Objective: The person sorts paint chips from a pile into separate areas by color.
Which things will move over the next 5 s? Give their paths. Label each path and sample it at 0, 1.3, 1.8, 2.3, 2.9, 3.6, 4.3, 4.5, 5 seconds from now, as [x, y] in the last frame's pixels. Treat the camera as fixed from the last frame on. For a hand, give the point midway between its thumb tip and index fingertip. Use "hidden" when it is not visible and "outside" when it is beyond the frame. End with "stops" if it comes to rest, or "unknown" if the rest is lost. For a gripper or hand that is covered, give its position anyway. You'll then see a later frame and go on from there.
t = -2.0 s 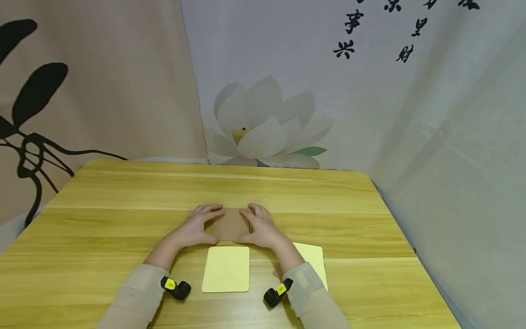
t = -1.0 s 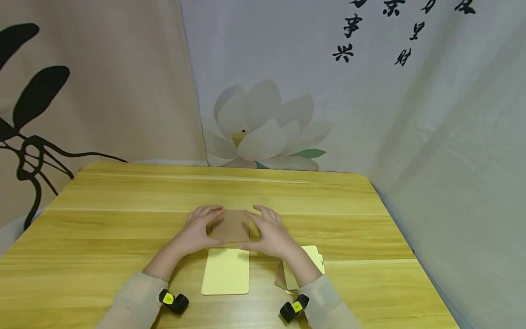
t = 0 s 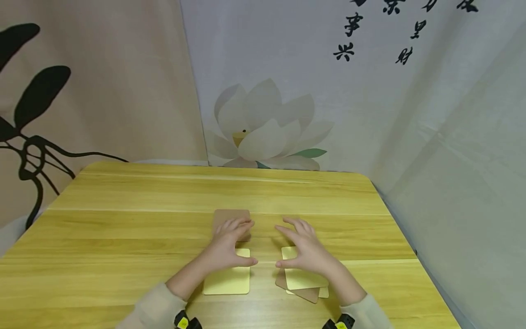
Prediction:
yellow square paint chip: [303, 272] [305, 266] [305, 267] [304, 268] [304, 268] [304, 269] [282, 266] [275, 267] [254, 267]
left hand: [251, 241] [290, 269] [290, 270] [288, 272] [289, 271] [287, 272] [265, 268] [259, 269] [239, 269]
right hand: [271, 244] [303, 268] [305, 268] [303, 268] [303, 270] [303, 270] [281, 266] [276, 268] [256, 269]

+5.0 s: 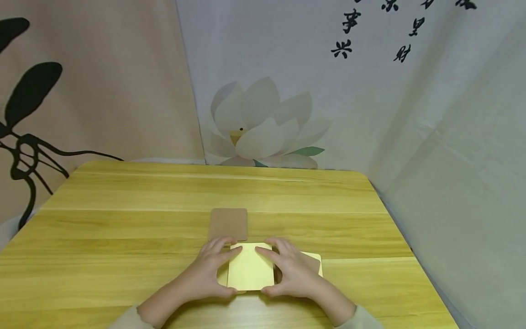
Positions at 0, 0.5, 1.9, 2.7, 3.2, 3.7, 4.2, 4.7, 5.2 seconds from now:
yellow square paint chip: [251, 267] [236, 269] [222, 270] stops
brown square paint chip: [307, 266] [307, 266] [307, 266] [307, 266] [307, 266] [297, 275] [297, 275] [296, 273] [290, 262]
left hand: [236, 269] [220, 271] [221, 267] [259, 269] [277, 272] [281, 270] [282, 270] [281, 268] [273, 260]
right hand: [254, 269] [237, 272] [237, 273] [275, 270] [291, 272] [297, 277] [297, 278] [297, 276] [291, 265]

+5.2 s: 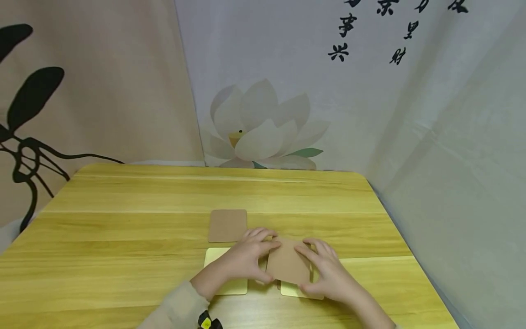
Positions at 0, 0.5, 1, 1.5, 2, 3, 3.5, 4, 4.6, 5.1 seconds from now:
brown square paint chip: [289, 260] [271, 247] [250, 236] [233, 228] [228, 225] stops
left hand: [273, 260] [256, 248] [235, 238] [219, 230] [214, 227] [216, 226] [227, 225] [245, 236] [266, 255] [282, 272]
right hand: [291, 265] [274, 251] [253, 239] [237, 230] [230, 227] [236, 228] [249, 229] [267, 242] [289, 259] [301, 269]

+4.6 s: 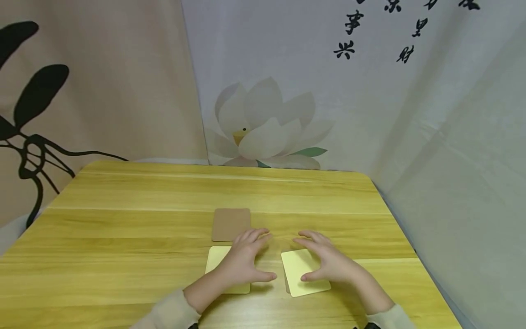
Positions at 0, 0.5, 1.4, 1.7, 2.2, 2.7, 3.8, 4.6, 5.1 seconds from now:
yellow square paint chip: [304, 272] [304, 272] [310, 273] [310, 275] [310, 276] [306, 274] [266, 266] [238, 271] [227, 272]
left hand: [269, 255] [285, 272] [291, 278] [292, 279] [293, 279] [292, 277] [255, 269] [228, 272] [217, 273]
right hand: [292, 259] [305, 269] [309, 271] [308, 272] [307, 274] [305, 272] [270, 267] [244, 271] [233, 271]

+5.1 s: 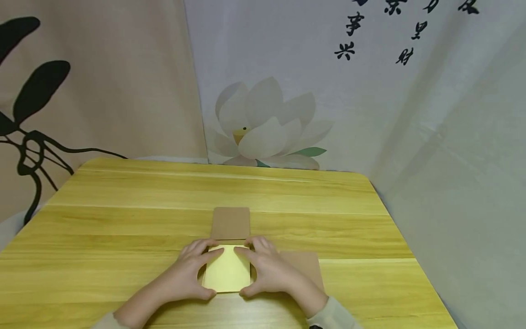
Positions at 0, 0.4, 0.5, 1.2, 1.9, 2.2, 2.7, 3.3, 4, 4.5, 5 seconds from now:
left hand: [216, 271] [215, 271] [215, 272] [222, 268] [247, 269] [258, 271] [276, 274] [286, 276] [288, 277] [289, 277] [283, 270]
right hand: [232, 270] [231, 270] [231, 270] [238, 272] [264, 274] [275, 273] [291, 274] [302, 272] [301, 275] [300, 275] [295, 269]

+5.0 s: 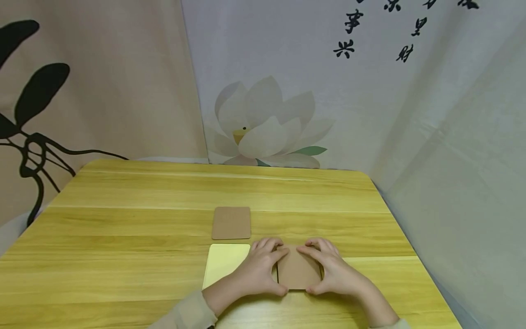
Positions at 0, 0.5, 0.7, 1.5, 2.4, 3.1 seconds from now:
brown square paint chip: [299, 268] [283, 252] [273, 246] [243, 229] [232, 221] [231, 222]
left hand: [284, 269] [269, 253] [260, 247] [228, 231] [217, 224] [216, 224]
right hand: [296, 269] [281, 253] [272, 247] [241, 229] [229, 223] [229, 223]

